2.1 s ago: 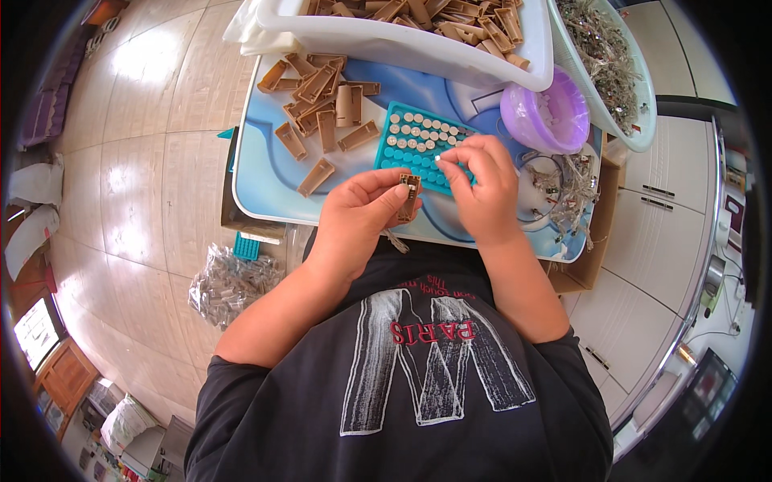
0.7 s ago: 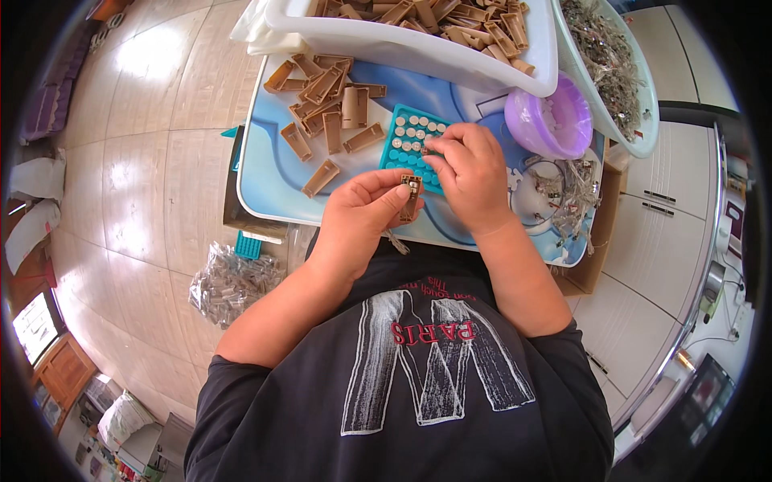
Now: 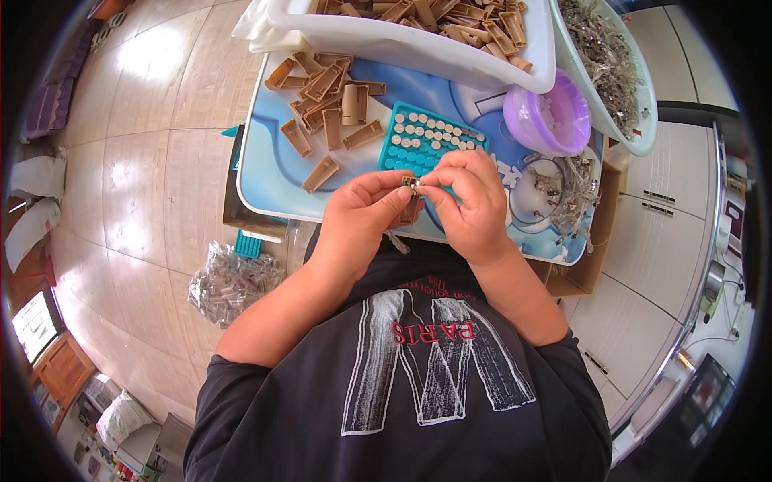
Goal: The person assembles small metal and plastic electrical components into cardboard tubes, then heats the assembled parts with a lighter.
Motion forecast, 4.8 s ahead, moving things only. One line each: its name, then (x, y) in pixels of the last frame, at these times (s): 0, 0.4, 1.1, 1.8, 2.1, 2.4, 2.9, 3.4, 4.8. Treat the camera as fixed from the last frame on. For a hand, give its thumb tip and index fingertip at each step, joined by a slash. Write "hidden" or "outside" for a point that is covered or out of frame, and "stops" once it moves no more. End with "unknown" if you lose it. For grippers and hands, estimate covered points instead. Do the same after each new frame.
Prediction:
brown cork-shaped shell half with LED module: (410, 200) (411, 204) (388, 210) (402, 203) (424, 222) (427, 215) (414, 189) (416, 192) (429, 210)
brown plastic cover half: (363, 135) (363, 135) (363, 135) (414, 178) (447, 207) (474, 199) (440, 248) (416, 255) (441, 211)
left hand: (405, 188)/(413, 177) (407, 191)/(415, 180) (380, 189)/(390, 185) (403, 200)/(406, 186) (418, 192)/(448, 198) (425, 186)/(441, 190) (412, 168)/(414, 159) (413, 169)/(414, 160) (418, 174)/(450, 182)
right hand: (424, 188)/(434, 182) (424, 191)/(436, 187) (406, 197)/(403, 183) (429, 172)/(429, 161) (445, 235)/(446, 178) (458, 240)/(474, 171) (429, 280)/(442, 218) (414, 284)/(421, 227) (438, 239)/(449, 183)

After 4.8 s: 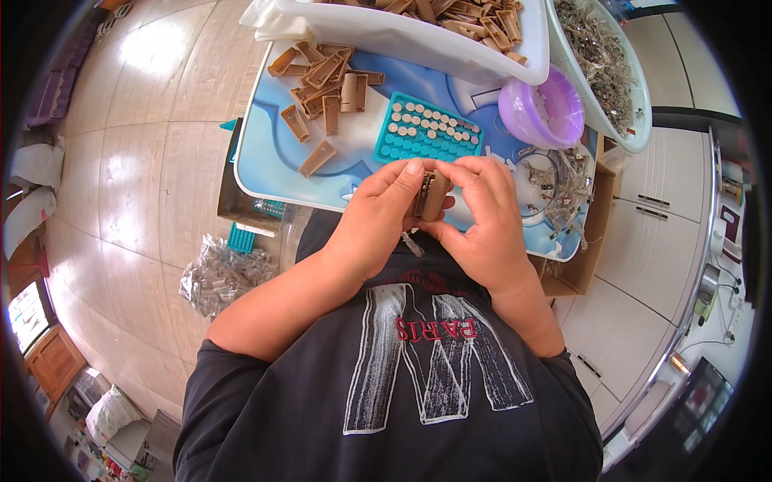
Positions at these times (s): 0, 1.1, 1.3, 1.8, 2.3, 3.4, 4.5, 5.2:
brown cork-shaped shell half with LED module: (423, 195) (437, 197) (453, 196) (449, 211) (434, 206) stops
brown plastic cover half: (435, 196) (442, 194) (455, 192) (452, 208) (437, 205) (433, 210) stops
left hand: (413, 158)/(445, 168) (438, 210)/(433, 146) (440, 214)/(437, 177) (443, 214)/(445, 210) (433, 191)/(444, 183) (428, 186)/(444, 193) stops
right hand: (432, 225)/(444, 168) (443, 209)/(451, 170) (463, 204)/(466, 175) (453, 221)/(453, 190) (467, 207)/(497, 173) (465, 205)/(468, 200) (454, 208)/(463, 197) (458, 205)/(462, 193)

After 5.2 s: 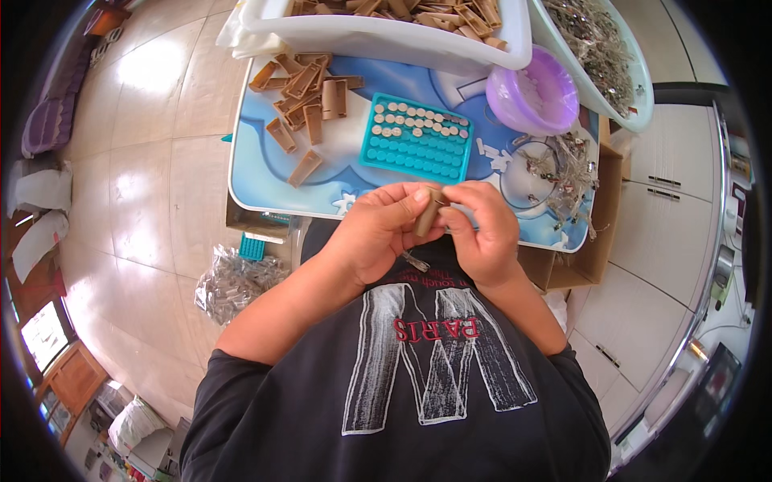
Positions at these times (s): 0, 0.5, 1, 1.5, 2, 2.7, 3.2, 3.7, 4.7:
brown cork-shaped shell half with LED module: (427, 212) (540, 224) (634, 252) hidden hidden hidden hidden hidden hidden
brown plastic cover half: (428, 212) (540, 224) (634, 252) hidden hidden hidden hidden hidden hidden
LED module with coiled silver wire: hidden hidden hidden hidden hidden hidden (537, 204) (589, 186) (510, 237)
left hand: (422, 184)/(440, 192) (333, 139)/(328, 129) (287, 103)/(293, 91) (302, 63)/(305, 57) outside (468, 20)/(468, 5) (443, 37)/(452, 29) (427, 156)/(424, 163) (498, 204)/(497, 191)
right hand: (449, 204)/(452, 191) (570, 213)/(539, 205) (644, 259)/(635, 254) (620, 248)/(620, 247) (626, 225)/(625, 219) (604, 211)/(604, 204) (536, 202)/(546, 198) (606, 173)/(607, 164) (541, 219)/(546, 203)

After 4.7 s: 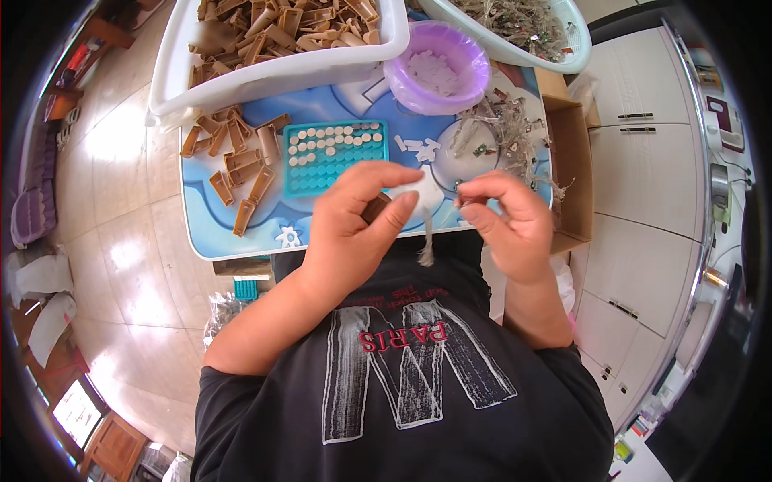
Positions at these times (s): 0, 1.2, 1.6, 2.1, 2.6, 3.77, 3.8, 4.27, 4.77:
brown plastic shell half with battery slot: (375, 210) hidden (358, 227) (329, 216) (353, 223) (361, 231) (361, 231) (352, 225) (353, 226)
LED module with coiled silver wire: (439, 229) (385, 235) (381, 233) (372, 250) (362, 253) (352, 267) stops
left hand: (414, 200)/(413, 186) (385, 213)/(398, 221) (385, 215)/(391, 213) (318, 182)/(343, 169) (323, 182)/(368, 176) (350, 203)/(362, 179) (351, 203)/(362, 179) (340, 196)/(352, 177) (339, 198)/(353, 178)
right hand: (469, 201)/(470, 183) (412, 208)/(407, 199) (404, 212)/(404, 200) (396, 224)/(395, 217) (361, 206)/(364, 200) (364, 211)/(368, 204) (364, 212)/(368, 205) (357, 223)/(359, 210) (360, 217)/(362, 210)

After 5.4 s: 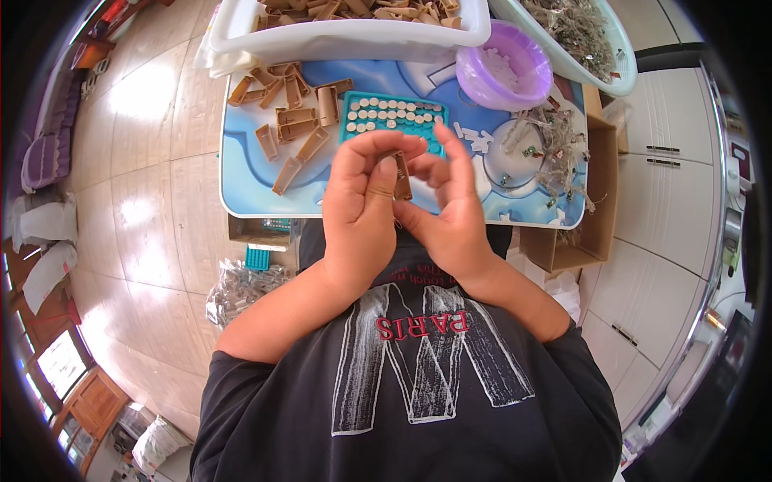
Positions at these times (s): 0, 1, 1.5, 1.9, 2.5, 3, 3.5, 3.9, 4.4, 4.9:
brown plastic shell half with battery slot: (401, 177) (390, 173) (396, 224) (382, 201) (366, 179) stops
LED module with coiled silver wire: hidden (387, 231) (397, 252) (380, 240) (372, 217) stops
silver button cell battery: (391, 123) (391, 123) (391, 123) (391, 123) (390, 135) (369, 168) hidden hidden hidden hidden
silver button cell battery: (370, 127) (370, 127) (370, 127) (370, 127) (370, 127) (370, 127) (370, 150) (363, 157) hidden hidden
left hand: (387, 159)/(397, 137) (378, 152)/(386, 139) (400, 194)/(380, 141) (376, 190)/(387, 176) (357, 166)/(367, 154) stops
right hand: (390, 207)/(435, 133) (398, 217)/(395, 194) (409, 202)/(409, 189) (399, 184)/(400, 174) (400, 141)/(401, 135) (383, 158)/(386, 149) (380, 153)/(386, 146) (375, 161)/(374, 150) (383, 140)/(377, 127) (380, 142)/(382, 135)

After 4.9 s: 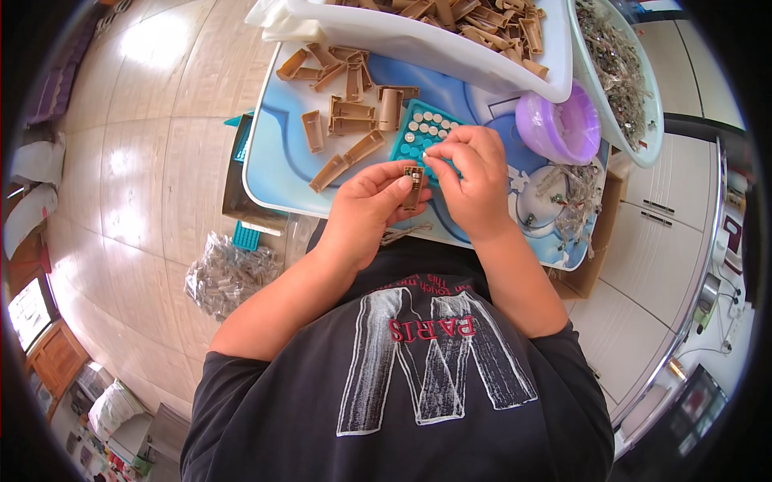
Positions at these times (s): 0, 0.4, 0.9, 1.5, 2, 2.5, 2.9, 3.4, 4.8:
brown plastic shell half with battery slot: (411, 188) (408, 191) (404, 206) (392, 207) (429, 198) (443, 212) (445, 215) (458, 225) (453, 223)
LED module with coiled silver wire: (407, 231) (403, 234) (408, 248) (399, 249) (429, 251) (432, 257) hidden hidden (440, 265)
brown plastic cover half: (364, 147) (364, 147) (364, 147) (419, 170) (445, 212) (464, 221) stops
silver button cell battery: (425, 154) (414, 177) hidden hidden hidden hidden hidden hidden hidden
left hand: (407, 177)/(417, 167) (406, 179)/(416, 167) (403, 190)/(412, 185) (394, 191)/(405, 185) (438, 186)/(443, 187) (441, 181)/(456, 189) (441, 182)/(463, 191) (461, 234)/(460, 187) (458, 211)/(468, 202)
right hand: (432, 160)/(439, 155) (424, 179)/(431, 174) (423, 169)/(418, 149) (441, 177)/(436, 163) (444, 224)/(459, 187) (456, 243)/(484, 187) (450, 241)/(472, 188) (465, 236)/(475, 202) (522, 213)/(520, 178)

